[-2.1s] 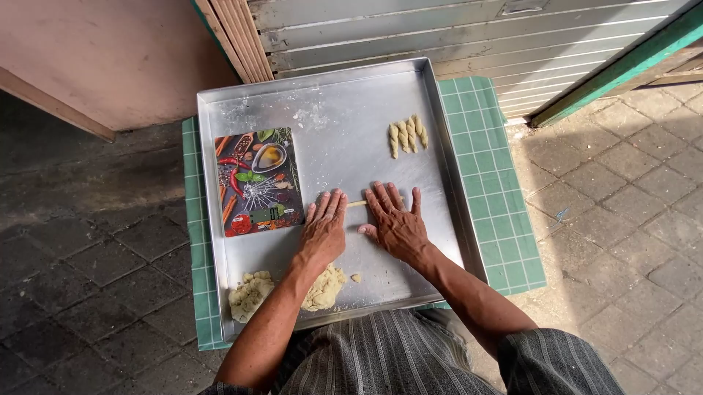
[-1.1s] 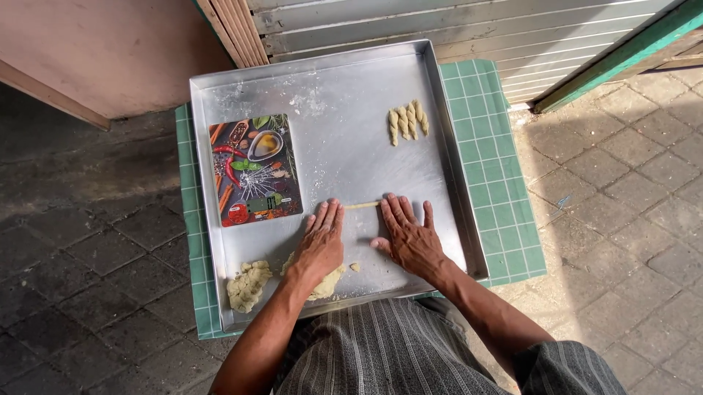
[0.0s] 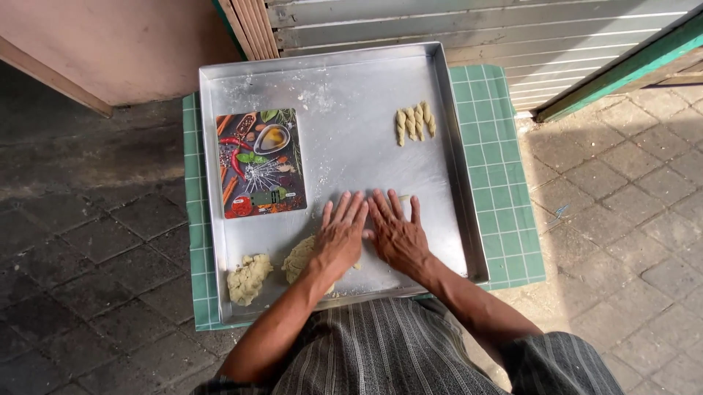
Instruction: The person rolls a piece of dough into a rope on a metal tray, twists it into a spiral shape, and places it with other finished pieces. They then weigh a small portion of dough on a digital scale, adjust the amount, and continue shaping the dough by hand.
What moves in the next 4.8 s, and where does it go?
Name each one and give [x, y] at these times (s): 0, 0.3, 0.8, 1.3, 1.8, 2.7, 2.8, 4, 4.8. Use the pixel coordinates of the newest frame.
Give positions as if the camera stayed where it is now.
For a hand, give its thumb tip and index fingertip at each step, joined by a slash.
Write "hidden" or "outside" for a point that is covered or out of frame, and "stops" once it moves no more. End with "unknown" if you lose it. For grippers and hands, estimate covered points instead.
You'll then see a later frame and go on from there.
left hand: [367, 232]/[365, 204] [361, 220]/[362, 192] [342, 199]/[342, 202] [363, 198]/[361, 171] [357, 203]/[362, 175] [353, 229]/[364, 196] [354, 220]/[363, 187] [350, 210]/[358, 177] [350, 218]/[358, 200]
right hand: [363, 232]/[369, 201] [368, 216]/[369, 188] [392, 198]/[392, 195] [363, 197]/[369, 168] [370, 202]/[370, 173] [377, 231]/[369, 196] [375, 222]/[368, 186] [374, 203]/[365, 174] [382, 215]/[374, 193]

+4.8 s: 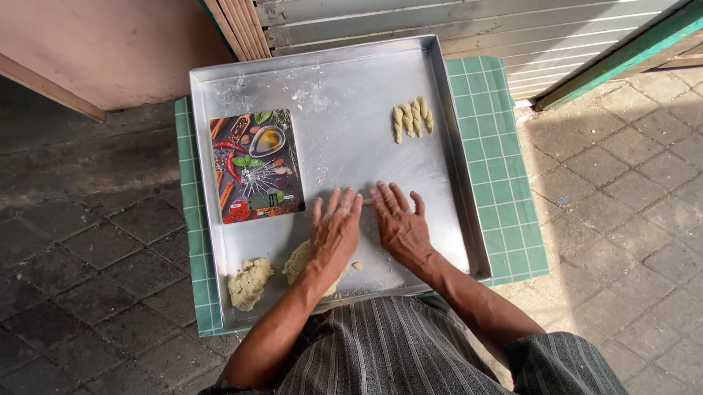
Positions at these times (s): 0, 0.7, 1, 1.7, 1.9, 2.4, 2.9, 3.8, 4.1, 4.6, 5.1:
pale dough rope: [366, 202] [365, 203] [365, 203] [363, 201] [362, 197] [362, 183] hidden hidden hidden [365, 204] [366, 206]
left hand: [349, 220]/[357, 201] [355, 227]/[359, 195] [360, 229]/[358, 199] [347, 227]/[353, 195] [340, 222]/[344, 189] [342, 203]/[347, 180] [352, 226]/[357, 197] [351, 237]/[360, 204] [354, 217]/[359, 185] [345, 209]/[342, 215] [355, 216]/[360, 185]
right hand: [382, 216]/[372, 194] [373, 229]/[369, 196] [364, 232]/[370, 197] [359, 229]/[373, 193] [360, 224]/[375, 188] [372, 199]/[372, 174] [380, 221]/[364, 193] [383, 232]/[368, 202] [377, 210]/[366, 183] [381, 206]/[385, 206] [379, 209]/[367, 182]

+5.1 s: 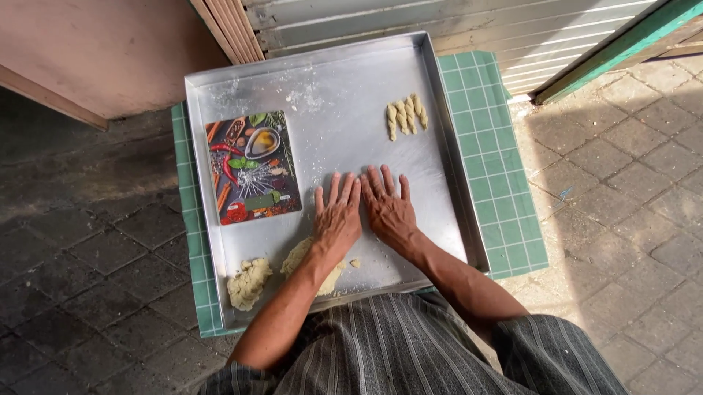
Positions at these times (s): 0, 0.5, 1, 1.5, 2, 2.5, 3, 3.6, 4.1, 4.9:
left hand: [351, 213]/[356, 182] [331, 221]/[333, 203] [340, 223]/[338, 225] [352, 229]/[346, 230] [352, 228]/[351, 223] [346, 212]/[350, 198] [353, 213]/[358, 208] [356, 219]/[357, 212] [349, 214]/[349, 205] [341, 211]/[343, 203]
right hand: [375, 205]/[363, 179] [396, 216]/[389, 195] [378, 218]/[372, 202] [378, 221]/[375, 204] [364, 206]/[362, 201] [364, 201]/[362, 199] [367, 191]/[364, 181] [371, 188]/[367, 180] [367, 194]/[360, 192] [358, 213]/[357, 203]

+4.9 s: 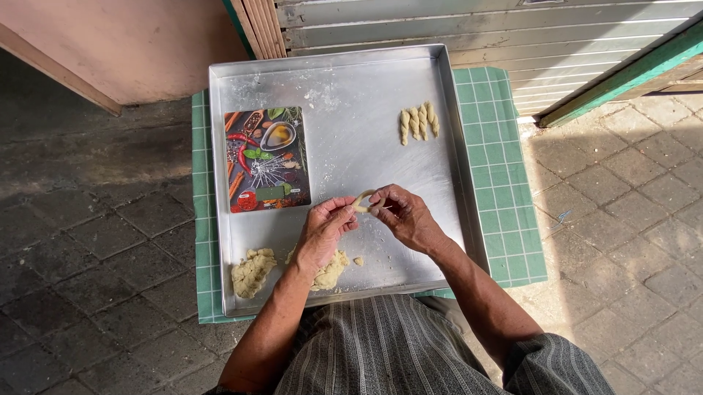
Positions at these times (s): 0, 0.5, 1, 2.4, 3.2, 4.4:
pale dough rope: [365, 202] [361, 213] [362, 223] [369, 226] [372, 221] [363, 220]
left hand: [353, 206]/[355, 200] [348, 210]/[352, 205] [348, 217]/[353, 213] [356, 214]/[360, 215] [351, 212]/[353, 215] [346, 217]/[348, 218]
right hand: [370, 210]/[369, 200] [359, 223]/[362, 218] [359, 232]/[363, 230] [369, 227]/[369, 225] [379, 223]/[380, 220] [376, 235]/[377, 228]

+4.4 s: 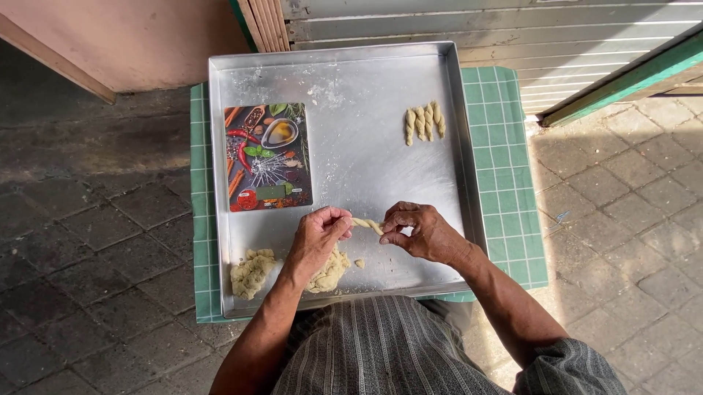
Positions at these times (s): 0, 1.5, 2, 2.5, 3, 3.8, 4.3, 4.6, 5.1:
pale dough rope: [367, 224] [376, 216] [383, 210] [386, 192] [397, 158] [403, 126] stops
left hand: [350, 220]/[352, 221] [358, 222]/[357, 223] [365, 221]/[366, 219] [374, 210]/[374, 209] [391, 176]/[393, 181] [400, 143]/[399, 143] [401, 141]/[393, 122] [404, 141]/[400, 112] [402, 140]/[400, 115]
right hand: [380, 240]/[381, 233] [391, 213]/[390, 210] [401, 198]/[396, 192] [398, 177]/[393, 179] [402, 137]/[395, 139] [401, 107]/[396, 109] [401, 108]/[399, 104] [401, 105]/[402, 94] [420, 144]/[413, 152]

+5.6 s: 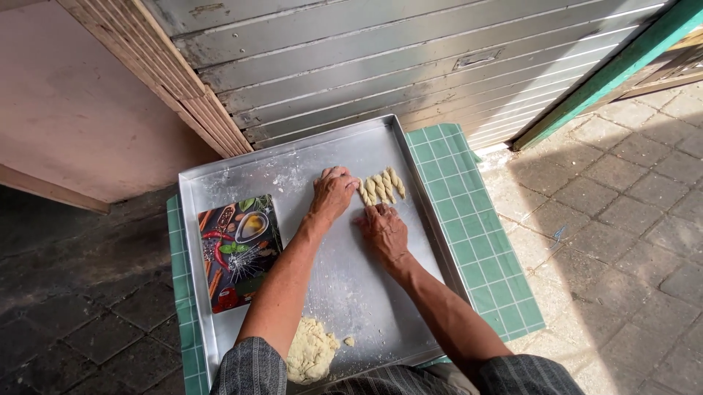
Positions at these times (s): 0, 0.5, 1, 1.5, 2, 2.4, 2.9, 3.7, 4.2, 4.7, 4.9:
right hand: [358, 220]/[369, 217] [364, 208]/[369, 213] [371, 212]/[372, 212] [364, 222]/[366, 214] [363, 223]/[366, 212] [363, 222]/[366, 211] [362, 223]/[363, 213] [364, 224]/[365, 212] [368, 222]/[369, 210] stops

